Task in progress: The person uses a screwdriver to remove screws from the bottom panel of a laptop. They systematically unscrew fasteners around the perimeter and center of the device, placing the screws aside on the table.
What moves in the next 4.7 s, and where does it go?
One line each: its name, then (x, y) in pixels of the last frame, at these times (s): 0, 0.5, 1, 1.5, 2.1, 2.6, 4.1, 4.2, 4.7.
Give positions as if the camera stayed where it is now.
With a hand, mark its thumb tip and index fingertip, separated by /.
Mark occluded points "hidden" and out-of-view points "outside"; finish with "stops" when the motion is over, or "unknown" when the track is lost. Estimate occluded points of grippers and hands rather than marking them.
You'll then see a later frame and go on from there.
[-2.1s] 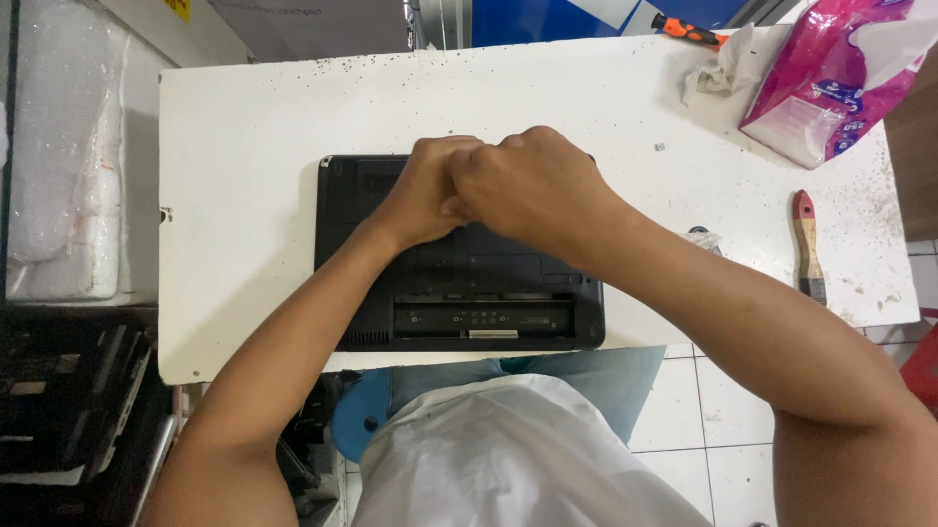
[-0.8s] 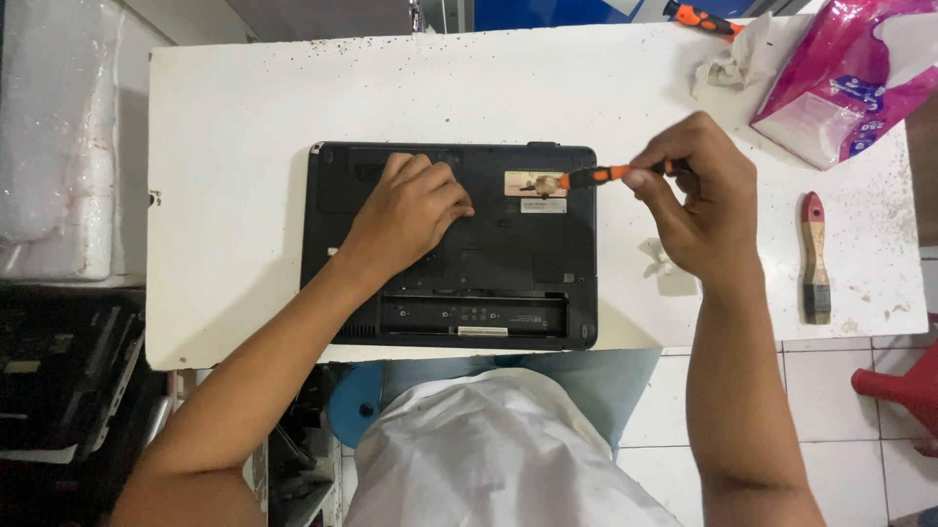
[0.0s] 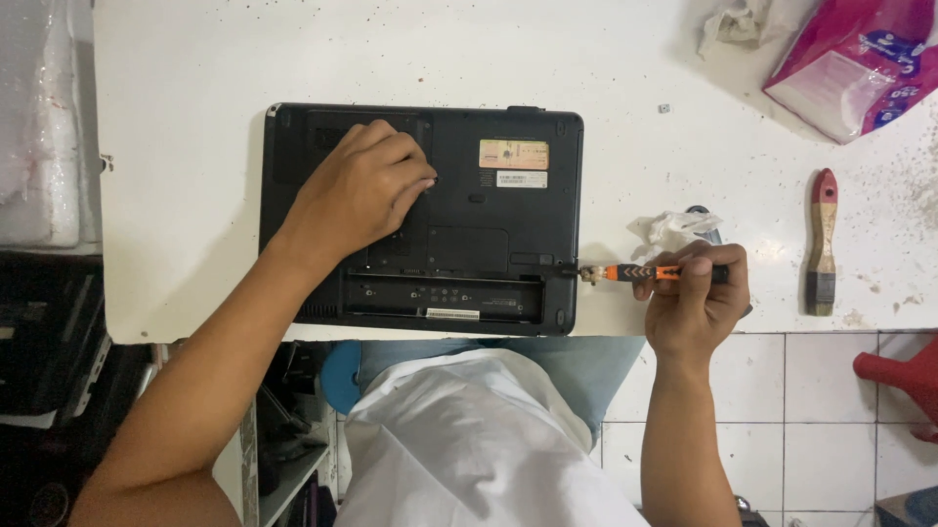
orange and black screwdriver: (645, 272) (635, 281) (634, 283) (631, 284) (634, 278) (642, 276) (658, 282) stops
left hand: (427, 183)/(427, 182) (441, 178)/(420, 178) (435, 193)/(454, 144) (408, 153)/(419, 174) (435, 195)/(451, 167) (424, 146)/(411, 168) (445, 172)/(442, 173) (442, 162)/(419, 176) (413, 153)/(418, 160)
right hand: (708, 260)/(691, 266) (689, 268)/(677, 275) (684, 263)/(680, 278) (681, 267)/(679, 281) (654, 267)/(682, 277) (657, 268)/(680, 267) (676, 281)/(692, 284) (682, 283)/(697, 284) (674, 290)/(691, 289)

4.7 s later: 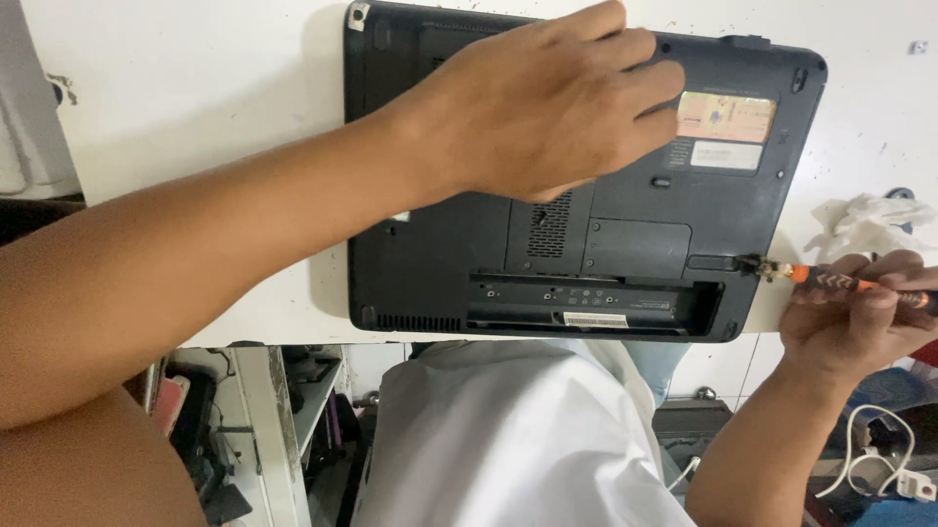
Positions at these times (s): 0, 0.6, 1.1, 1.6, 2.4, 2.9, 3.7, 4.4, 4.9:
orange and black screwdriver: (841, 281) (832, 230) (747, 140) (714, 138) (670, 144) (667, 160) (671, 144) (694, 153) (702, 151)
left hand: (598, 109)/(611, 124) (611, 131)/(595, 125) (610, 172)/(626, 128) (665, 204)/(764, 97) (716, 163)/(672, 136) (762, 239)/(693, 131) (704, 169)/(683, 154) (702, 213)/(689, 174) (708, 262)/(704, 141)
right hand: (873, 296)/(882, 290) (883, 223)/(849, 210) (713, 136)/(813, 100) (660, 134)/(713, 116) (637, 149)/(736, 119) (627, 159)/(756, 158) (631, 145)/(755, 127) (669, 167)/(723, 119) (686, 146)/(778, 146)

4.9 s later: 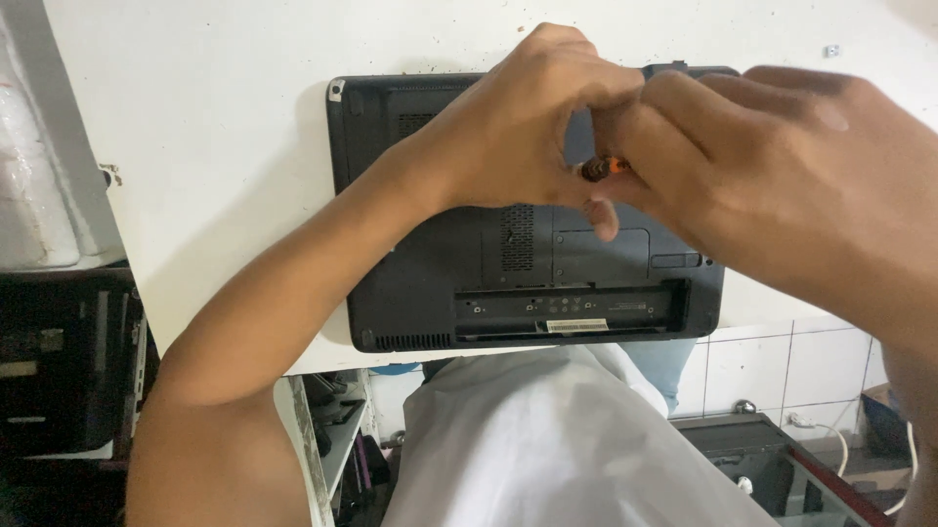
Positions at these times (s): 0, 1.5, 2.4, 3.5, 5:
orange and black screwdriver: (616, 164) (675, 197) (633, 149) (602, 159) (596, 164)
left hand: (635, 254)/(613, 156) (558, 214)/(556, 201) (542, 175)/(551, 147) (532, 166)/(548, 168) (596, 169)/(590, 182)
right hand: (604, 161)/(673, 152) (704, 190)/(743, 182) (629, 153)/(650, 126) (619, 168)/(622, 158) (683, 170)/(614, 127)

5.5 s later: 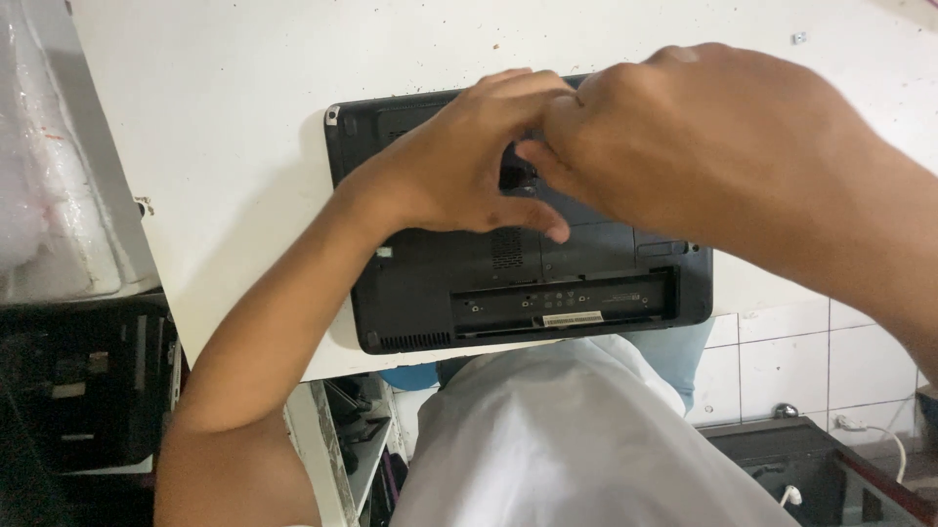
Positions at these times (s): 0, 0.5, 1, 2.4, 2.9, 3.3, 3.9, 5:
orange and black screwdriver: (539, 158) (562, 159) (557, 164) hidden hidden hidden hidden (553, 163)
left hand: (575, 241)/(563, 157) (570, 173)/(553, 164) (565, 158)/(567, 168) (588, 171)/(536, 170) (573, 157)/(544, 168) (572, 159)/(523, 163) (549, 167)/(559, 184) (477, 164)/(467, 96)
right hand: (544, 153)/(650, 155) (568, 173)/(619, 135) (577, 194)/(546, 112) (558, 144)/(661, 181) (605, 140)/(617, 142) (628, 120)/(629, 170) (629, 157)/(532, 131) (603, 150)/(586, 151)

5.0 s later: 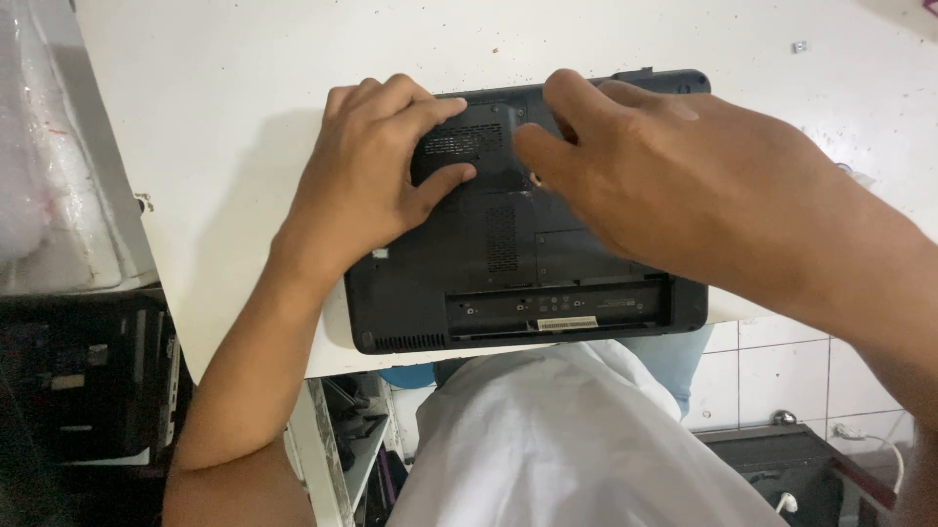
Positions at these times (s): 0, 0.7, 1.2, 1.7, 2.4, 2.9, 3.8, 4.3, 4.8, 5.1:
orange and black screwdriver: (545, 173) (548, 167) (557, 170) (550, 165) (561, 170) (566, 160) (494, 263) (466, 272) (387, 253) (371, 240)
left hand: (472, 171)/(463, 104) (471, 147)/(467, 151) (338, 204)/(342, 205) (336, 273)/(322, 269) (342, 285)/(336, 283) (346, 274)/(339, 275) (400, 308)/(376, 283) (388, 305)/(373, 281) (359, 304)/(339, 268) (330, 288)/(332, 281)
right hand: (595, 161)/(578, 162) (534, 194)/(627, 163) (566, 208)/(573, 137) (551, 162)/(618, 142) (583, 169)/(599, 142) (570, 140)/(623, 136) (520, 254)/(534, 237) (478, 277)/(483, 271) (372, 251)/(385, 211) (365, 242)/(362, 219)

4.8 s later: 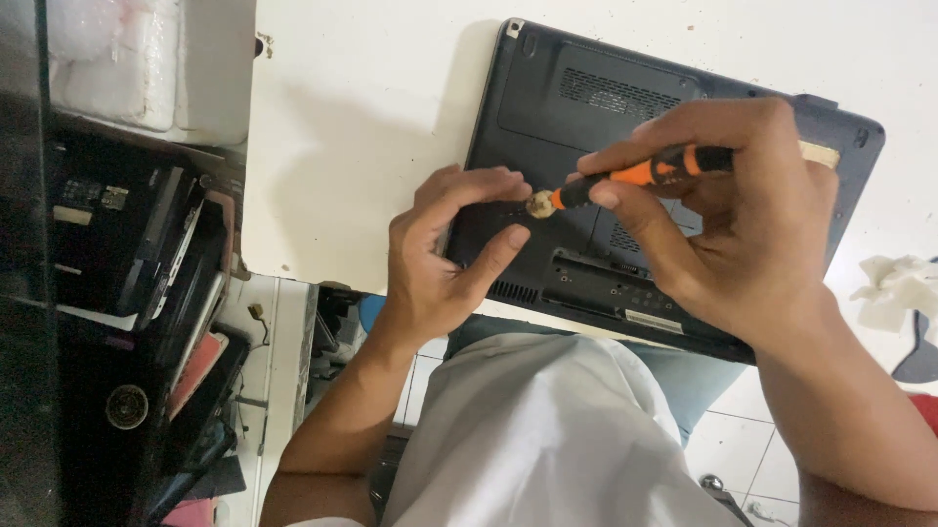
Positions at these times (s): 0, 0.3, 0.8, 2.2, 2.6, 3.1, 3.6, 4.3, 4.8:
orange and black screwdriver: (623, 177) (577, 163) (560, 166) hidden hidden hidden hidden (859, 169) (900, 206)
left hand: (523, 227)/(514, 183) (466, 205)/(473, 198) (480, 218)/(492, 202) (554, 235)/(519, 190) (499, 189)/(502, 169) (477, 189)/(492, 181) (510, 209)/(539, 184) (449, 316)/(425, 235) unknown
right hand: (596, 172)/(660, 130) (559, 164)/(588, 136) (546, 168)/(569, 141) (478, 188)/(572, 175) (508, 172)/(525, 230) (508, 220)/(506, 186) (517, 214)/(526, 195) (884, 177)/(905, 179) (889, 231)/(908, 254)

